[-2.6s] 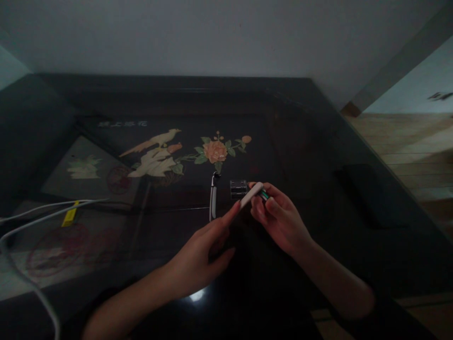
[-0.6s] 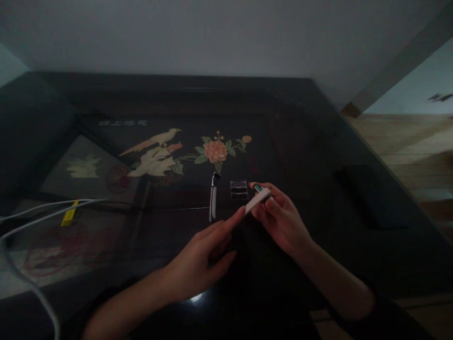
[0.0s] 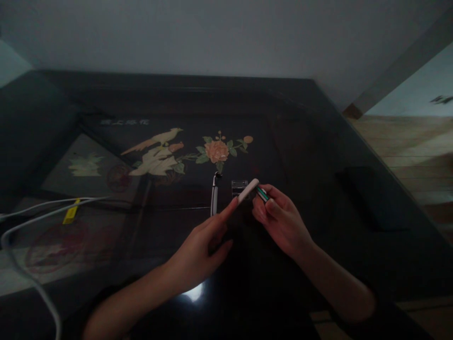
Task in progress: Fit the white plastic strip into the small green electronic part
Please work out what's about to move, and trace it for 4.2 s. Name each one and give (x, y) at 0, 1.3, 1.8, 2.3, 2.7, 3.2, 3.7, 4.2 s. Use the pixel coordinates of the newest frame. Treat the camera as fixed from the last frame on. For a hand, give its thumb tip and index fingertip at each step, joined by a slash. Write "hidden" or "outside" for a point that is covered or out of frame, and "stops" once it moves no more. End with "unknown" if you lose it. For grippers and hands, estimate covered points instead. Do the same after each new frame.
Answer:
white toothbrush: (243, 195) (251, 202) (245, 197) (249, 201) (251, 201) (244, 195) (254, 205) (243, 195)
left hand: (227, 243)/(235, 199) (232, 250)/(243, 205) (228, 241)/(237, 202) (231, 247)/(241, 204) (228, 245)/(243, 207) (228, 240)/(237, 201) (231, 251)/(244, 208) (226, 238)/(235, 199)

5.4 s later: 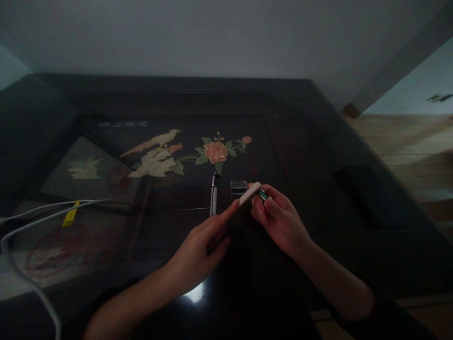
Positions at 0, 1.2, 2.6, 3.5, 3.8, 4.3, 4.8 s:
white toothbrush: (244, 197) (246, 199) (242, 195) (245, 198) (242, 196) (252, 205) (241, 195)
left hand: (225, 238)/(236, 201) (225, 240)/(237, 203) (226, 236)/(235, 200) (227, 240)/(237, 203) (225, 238)/(234, 201) (232, 254)/(245, 210) (224, 235)/(233, 200)

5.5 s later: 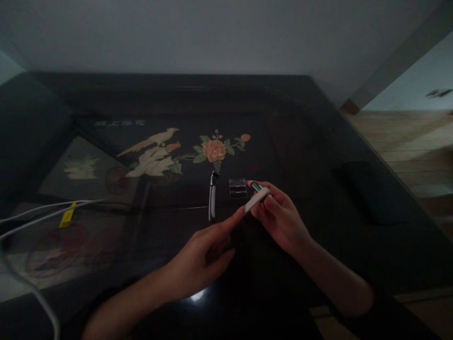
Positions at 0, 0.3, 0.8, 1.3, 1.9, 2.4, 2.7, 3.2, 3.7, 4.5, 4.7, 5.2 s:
white toothbrush: (250, 204) (245, 197) (240, 193) (249, 203) (239, 193) (251, 203) (244, 197) (241, 194) (247, 200) (249, 201) (250, 203) (240, 193)
left hand: (230, 251)/(243, 209) (225, 238)/(237, 202) (225, 238)/(233, 200) (228, 246)/(241, 207) (223, 235)/(231, 198) (229, 251)/(242, 208) (225, 238)/(237, 201) (224, 238)/(234, 200) (226, 241)/(239, 205) (229, 246)/(240, 204) (229, 248)/(243, 207) (222, 233)/(232, 198)

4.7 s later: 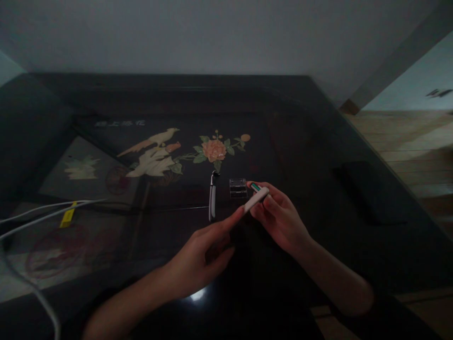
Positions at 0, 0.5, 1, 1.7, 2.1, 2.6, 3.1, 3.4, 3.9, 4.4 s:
white toothbrush: (250, 203) (240, 194) (245, 197) (244, 198) (239, 194) (249, 201) (246, 199) (239, 193) (248, 201) (245, 199)
left hand: (229, 248)/(243, 207) (222, 234)/(232, 198) (228, 244)/(237, 203) (226, 239)/(236, 202) (223, 235)/(231, 199) (230, 249)/(241, 206) (226, 241)/(237, 204) (223, 235)/(231, 199) (228, 246)/(241, 205) (226, 239)/(237, 202)

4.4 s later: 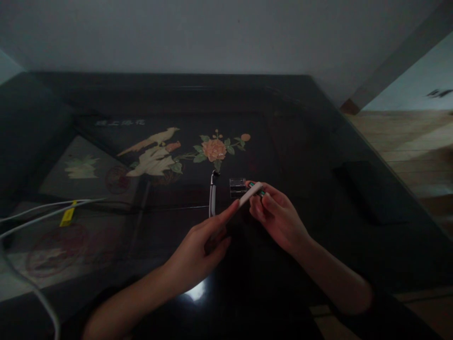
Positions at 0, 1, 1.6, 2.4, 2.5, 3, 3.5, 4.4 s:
white toothbrush: (245, 198) (245, 197) (242, 195) (250, 203) (250, 202) (238, 193) (250, 202) (206, 186)
small green razor cartridge: (259, 191) (260, 191) (261, 191) (258, 189) (258, 189) (259, 190) (257, 189) (235, 208)
left hand: (226, 238)/(238, 201) (227, 241)/(238, 201) (224, 234)/(234, 199) (230, 249)/(243, 207) (230, 246)/(243, 207) (223, 234)/(232, 196) (231, 250)/(243, 207) (217, 216)/(211, 211)
right hand: (260, 194)/(249, 188) (260, 193)/(250, 188) (261, 194)/(251, 188) (261, 195)/(250, 184) (260, 194)/(250, 185) (262, 195)/(252, 188) (262, 195)/(251, 184) (240, 210)/(224, 210)

